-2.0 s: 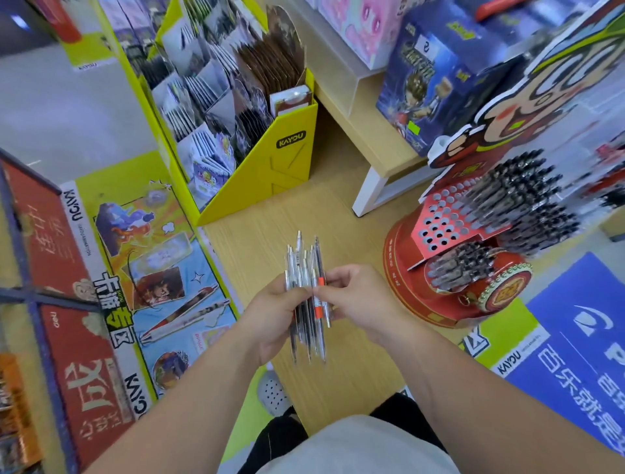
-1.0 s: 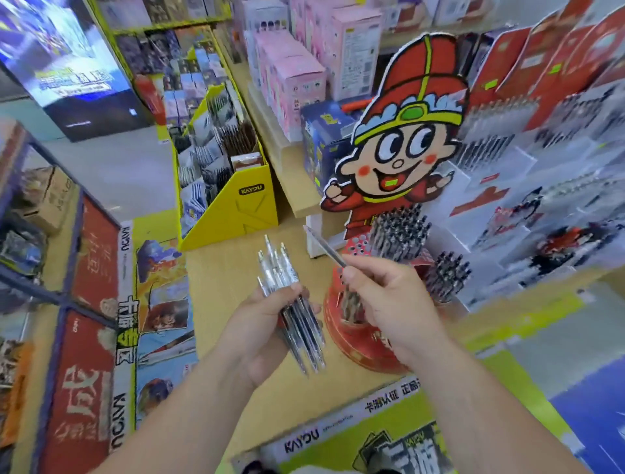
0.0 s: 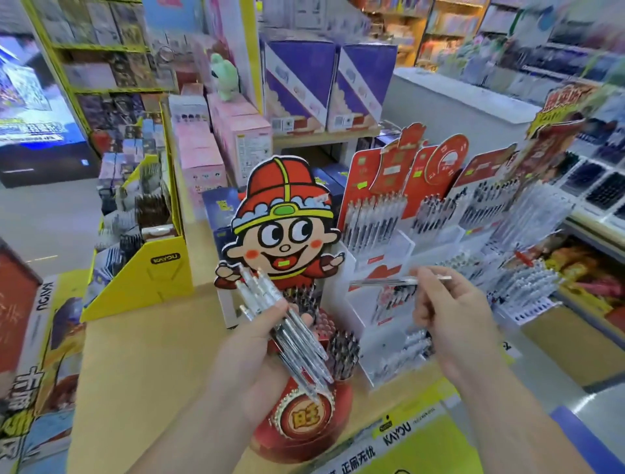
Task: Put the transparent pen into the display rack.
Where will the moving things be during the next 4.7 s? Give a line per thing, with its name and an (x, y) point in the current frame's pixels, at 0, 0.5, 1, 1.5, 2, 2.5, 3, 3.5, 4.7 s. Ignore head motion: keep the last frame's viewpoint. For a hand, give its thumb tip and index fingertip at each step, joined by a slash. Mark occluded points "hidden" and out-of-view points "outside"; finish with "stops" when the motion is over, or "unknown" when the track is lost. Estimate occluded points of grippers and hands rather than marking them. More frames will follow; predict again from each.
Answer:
bunch of transparent pens: (285, 332) (327, 314) (362, 299) (366, 286) (362, 293) (358, 300) (378, 298) (382, 299) (354, 300)
transparent pen: (398, 281) (412, 231) (393, 215) (382, 213) (371, 225) (369, 229) hidden hidden hidden
transparent pen: hidden hidden hidden hidden hidden hidden (380, 280) (385, 267) (374, 226)
right hand: (418, 271)/(410, 278) (416, 223)/(416, 223) (391, 207)/(391, 192) (379, 202)/(379, 185) (364, 220)/(375, 192) (362, 223)/(371, 206) (370, 267)/(377, 275) (380, 255)/(379, 254) (374, 222)/(370, 208)

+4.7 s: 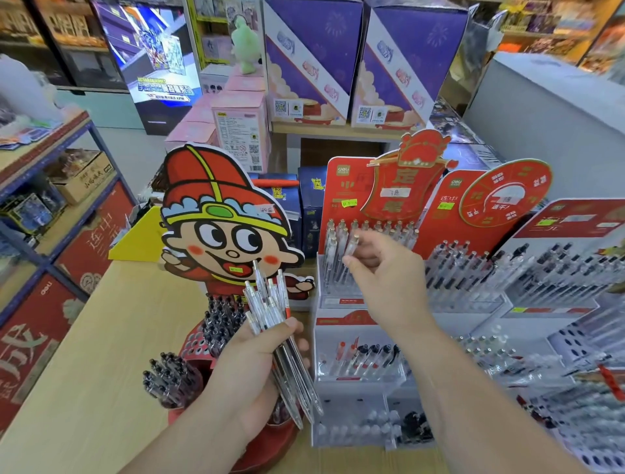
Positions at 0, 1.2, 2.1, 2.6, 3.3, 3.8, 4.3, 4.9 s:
bunch of transparent pens: (281, 347) (302, 358) (288, 353) (287, 353) (300, 358) (323, 364) (304, 352) (297, 353)
transparent pen: hidden (325, 322) (377, 252) (355, 262) hidden hidden hidden hidden
transparent pen: hidden hidden hidden hidden hidden (341, 322) (396, 254) (371, 260)
left hand: (294, 320)/(295, 322) (336, 343)/(335, 325) (309, 330)/(309, 318) (308, 329)/(306, 312) (324, 334)/(322, 319) (349, 337)/(355, 329) (326, 326)/(329, 311) (318, 325)/(320, 311)
right hand: (346, 257)/(349, 237) (323, 293)/(332, 296) (388, 238)/(391, 231) (358, 250)/(360, 241) (344, 271)/(347, 280) (341, 298)/(340, 305) (409, 236)/(411, 231) (373, 248)/(378, 239)

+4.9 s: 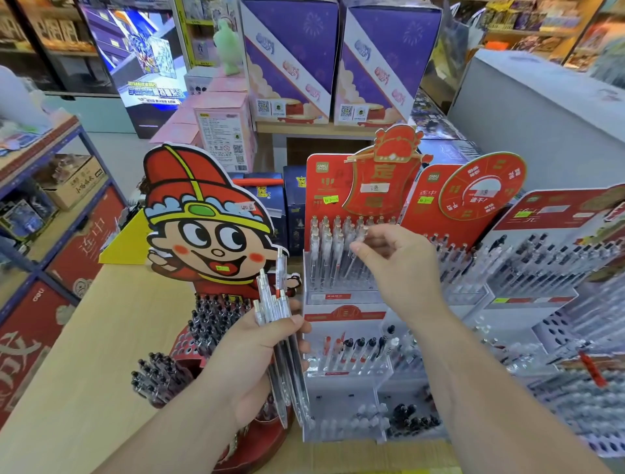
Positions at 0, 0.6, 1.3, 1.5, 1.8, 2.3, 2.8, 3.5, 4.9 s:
bunch of transparent pens: (281, 347) (280, 348) (275, 349) (275, 348) (276, 345) (334, 373) (333, 376) (287, 351) (303, 327)
transparent pen: (353, 254) (348, 260) (339, 259) (338, 259) (339, 259) hidden hidden hidden hidden
transparent pen: hidden hidden hidden hidden hidden (348, 314) (359, 311) (382, 246) hidden
left hand: (301, 319)/(304, 305) (302, 320)/(302, 306) (297, 322)/(298, 307) (299, 320)/(299, 305) (299, 319)/(300, 303) (367, 356)/(366, 349) (378, 366)/(369, 350) (319, 331)/(319, 327) (328, 308)/(334, 295)
right hand: (355, 242)/(359, 234) (348, 247)/(351, 247) (337, 244)/(336, 229) (336, 244)/(339, 232) (340, 241)/(344, 226) (349, 286)/(343, 294) (375, 287)/(358, 277) (394, 230)/(398, 225) (326, 280)/(334, 291)

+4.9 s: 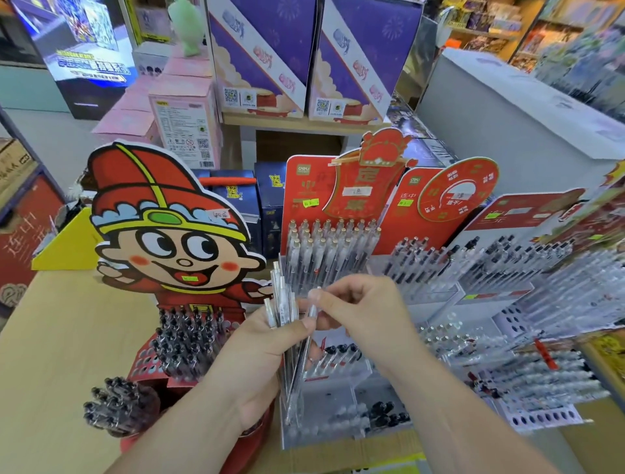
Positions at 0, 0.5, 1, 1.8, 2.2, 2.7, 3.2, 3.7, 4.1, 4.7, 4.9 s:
bunch of transparent pens: (287, 342) (290, 337) (292, 341) (293, 339) (297, 339) (309, 337) (308, 338) (296, 339) stops
transparent pen: (307, 337) (318, 331) (376, 249) (351, 265) (351, 265) hidden hidden hidden hidden hidden hidden
transparent pen: hidden hidden hidden hidden hidden (321, 319) (336, 302) (404, 242) (375, 251) (360, 265) (361, 265)
left hand: (314, 321)/(319, 306) (313, 301)/(324, 300) (298, 299)/(308, 297) (305, 298)/(313, 295) (311, 296)/(320, 293) (341, 312)/(344, 308) (338, 306)/(338, 316) (312, 302)/(322, 303) (313, 302)/(322, 298) stops
right hand: (311, 291)/(318, 302) (331, 286)/(332, 295) (396, 230)/(401, 222) (358, 247)/(360, 238) (358, 248)/(358, 236) (326, 289)/(332, 294) (351, 276)/(348, 271) (421, 225)/(422, 224) (383, 237)/(387, 233) (366, 247)/(368, 252) (370, 251)/(375, 264)

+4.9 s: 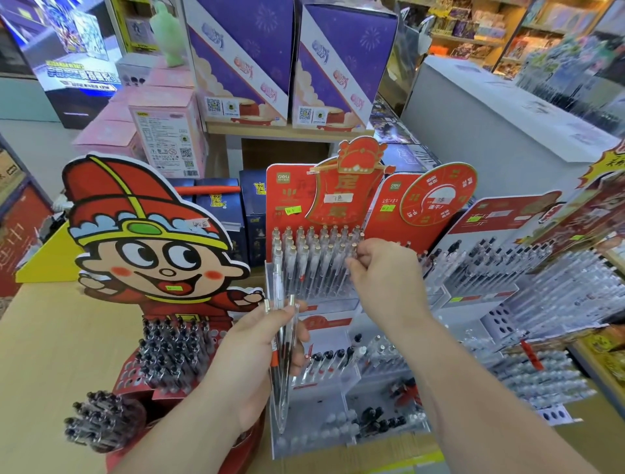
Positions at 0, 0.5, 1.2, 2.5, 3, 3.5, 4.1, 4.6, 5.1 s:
bunch of transparent pens: (281, 350) (282, 338) (290, 345) (281, 338) (280, 338) (281, 341) (287, 363) hidden hidden
transparent pen: hidden (298, 339) (368, 280) (356, 263) (353, 266) (353, 268) hidden hidden hidden
transparent pen: hidden hidden hidden hidden hidden hidden (306, 323) (310, 311) (320, 256)
transparent pen: hidden hidden hidden hidden hidden hidden hidden (279, 339) (229, 373)
left hand: (295, 307)/(306, 304) (307, 305)/(313, 314) (298, 298)/(317, 307) (287, 295)/(309, 300) (288, 297)/(307, 300) (289, 299)/(310, 303) (318, 315)/(337, 329) (312, 311)/(330, 323) (245, 307)/(266, 314)
right hand: (353, 256)/(358, 269) (333, 277)/(331, 266) (396, 259)/(390, 249) (365, 244)/(366, 234) (361, 252)/(366, 246) (363, 250)/(369, 250) (325, 273)/(320, 267) (322, 287)/(317, 284) (336, 244)/(333, 239)

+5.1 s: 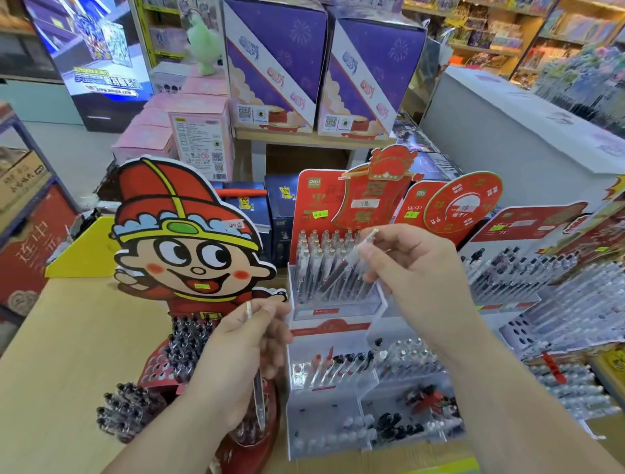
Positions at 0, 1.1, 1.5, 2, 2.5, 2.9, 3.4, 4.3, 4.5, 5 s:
transparent pen: (348, 260) (303, 287) hidden hidden hidden hidden hidden hidden hidden hidden
transparent pen: (256, 371) (233, 391) (258, 372) (324, 323) (330, 320) (336, 328) (324, 326) (335, 328) (341, 326) (336, 303)
left hand: (271, 308)/(290, 316) (245, 321)/(261, 333) (229, 289)/(301, 306) (312, 328)/(336, 338) (331, 330)/(349, 317) (341, 339)/(350, 330) (332, 335)/(333, 326) (330, 316)/(347, 338) (333, 322)/(345, 341) (319, 299)/(334, 295)
right hand: (364, 249)/(361, 244) (304, 271)/(306, 263) (276, 314)/(280, 308) (339, 293)/(334, 289) (342, 300)/(344, 291) (351, 303)/(346, 295) (347, 305)/(342, 294) (361, 306)/(353, 296) (367, 305)/(357, 294) (361, 287)/(355, 279)

